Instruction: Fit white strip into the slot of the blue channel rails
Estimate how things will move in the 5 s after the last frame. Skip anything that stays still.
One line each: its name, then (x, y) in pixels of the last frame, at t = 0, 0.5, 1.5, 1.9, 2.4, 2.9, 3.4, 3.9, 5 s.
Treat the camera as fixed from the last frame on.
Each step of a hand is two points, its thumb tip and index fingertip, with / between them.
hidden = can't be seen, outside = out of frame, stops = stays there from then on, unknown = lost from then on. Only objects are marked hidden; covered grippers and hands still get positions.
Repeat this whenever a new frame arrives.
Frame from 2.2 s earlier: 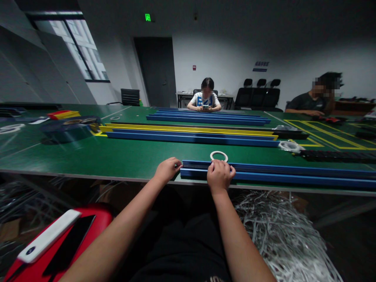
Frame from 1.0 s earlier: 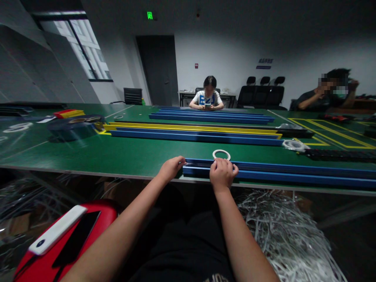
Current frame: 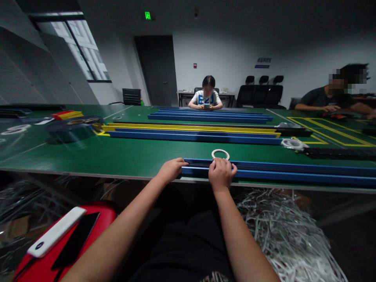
left hand: (179, 169)/(189, 165) (180, 168)/(186, 165) (179, 167)/(191, 166) (183, 165)/(194, 165) (194, 165)/(198, 166) (196, 165)/(195, 166) (196, 165)/(196, 168) (193, 166)/(197, 158) (194, 166)/(200, 162)

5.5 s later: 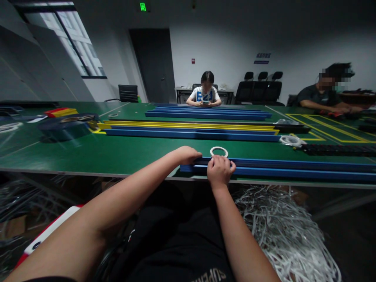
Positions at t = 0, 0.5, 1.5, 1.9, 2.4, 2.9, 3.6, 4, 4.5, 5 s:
thin white strip: (200, 165) (200, 166) (199, 166) (199, 166) (199, 166) (199, 166) (200, 166) (199, 165) (201, 165) (208, 153)
left hand: (194, 164)/(199, 160) (194, 164)/(198, 161) (194, 163)/(199, 160) (194, 164)/(198, 161) (193, 163)/(198, 161) (193, 164)/(199, 160) (194, 164)/(196, 165) (193, 162)/(198, 164) (196, 160)/(203, 161) (208, 151)/(209, 151)
right hand: (214, 160)/(212, 157) (214, 160)/(212, 157) (214, 160)/(212, 157) (214, 160)/(212, 157) (214, 160)/(212, 157) (214, 159)/(212, 157) (213, 160)/(212, 157) (214, 160)/(212, 157) (214, 158)/(212, 157) (207, 155)/(208, 152)

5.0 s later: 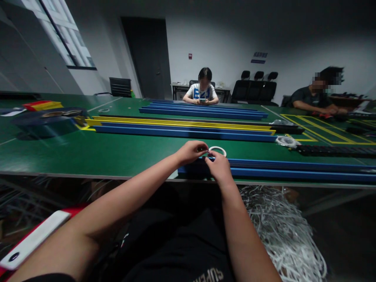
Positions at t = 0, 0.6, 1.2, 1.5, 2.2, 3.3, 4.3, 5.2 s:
long blue channel rail: (276, 169) (277, 171) (225, 171) (223, 172) (220, 171) (182, 168) (168, 168) (129, 166)
thin white strip: (208, 154) (243, 152) (209, 167) (213, 161) (224, 168) (221, 168) (240, 165) (220, 163)
left hand: (208, 152)/(208, 152) (217, 167)/(207, 162) (144, 161)/(145, 158) (141, 160)/(142, 158) (216, 176)/(207, 160) (162, 165)/(163, 154) (208, 175)/(200, 161) (163, 169)/(161, 156)
right hand: (207, 156)/(207, 153) (244, 147)/(237, 148) (218, 174)/(219, 173) (222, 154)/(217, 156) (226, 172)/(225, 166) (222, 176)/(221, 172) (232, 156)/(234, 156) (223, 163)/(224, 165)

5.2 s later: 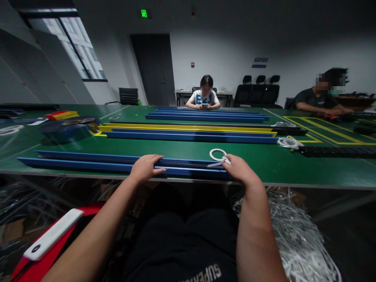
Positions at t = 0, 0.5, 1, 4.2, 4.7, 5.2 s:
long blue channel rail: (136, 167) (136, 167) (136, 166) (110, 166) stops
thin white strip: (219, 163) (223, 162) (225, 165) hidden (280, 203) hidden
left hand: (166, 169)/(164, 158) (166, 166)/(167, 157) (214, 172)/(208, 159) (181, 170)/(178, 159) stops
right hand: (222, 163)/(223, 165) (228, 158)/(228, 158) (228, 165)/(223, 160) unknown

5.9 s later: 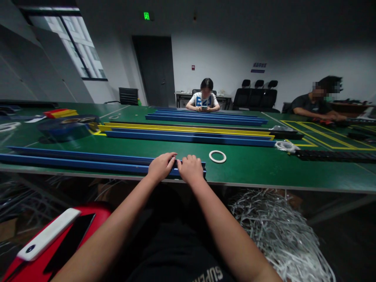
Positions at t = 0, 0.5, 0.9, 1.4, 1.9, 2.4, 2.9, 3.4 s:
long blue channel rail: (109, 163) (159, 167) (197, 168) (231, 170) (256, 171) (284, 172) (280, 170) (277, 169)
left hand: (175, 158)/(177, 155) (148, 157)/(146, 155) (174, 158)/(170, 159) (189, 165)/(187, 156) (177, 167)/(175, 156) (207, 168)/(205, 154) (205, 173)/(201, 158) (205, 175)/(201, 160)
right hand: (178, 161)/(183, 163) (247, 163)/(246, 167) (242, 160)/(242, 164) (234, 162)/(234, 164) (244, 161)/(244, 162) (232, 161)/(233, 163) (237, 165)/(235, 162) (238, 166)/(236, 163)

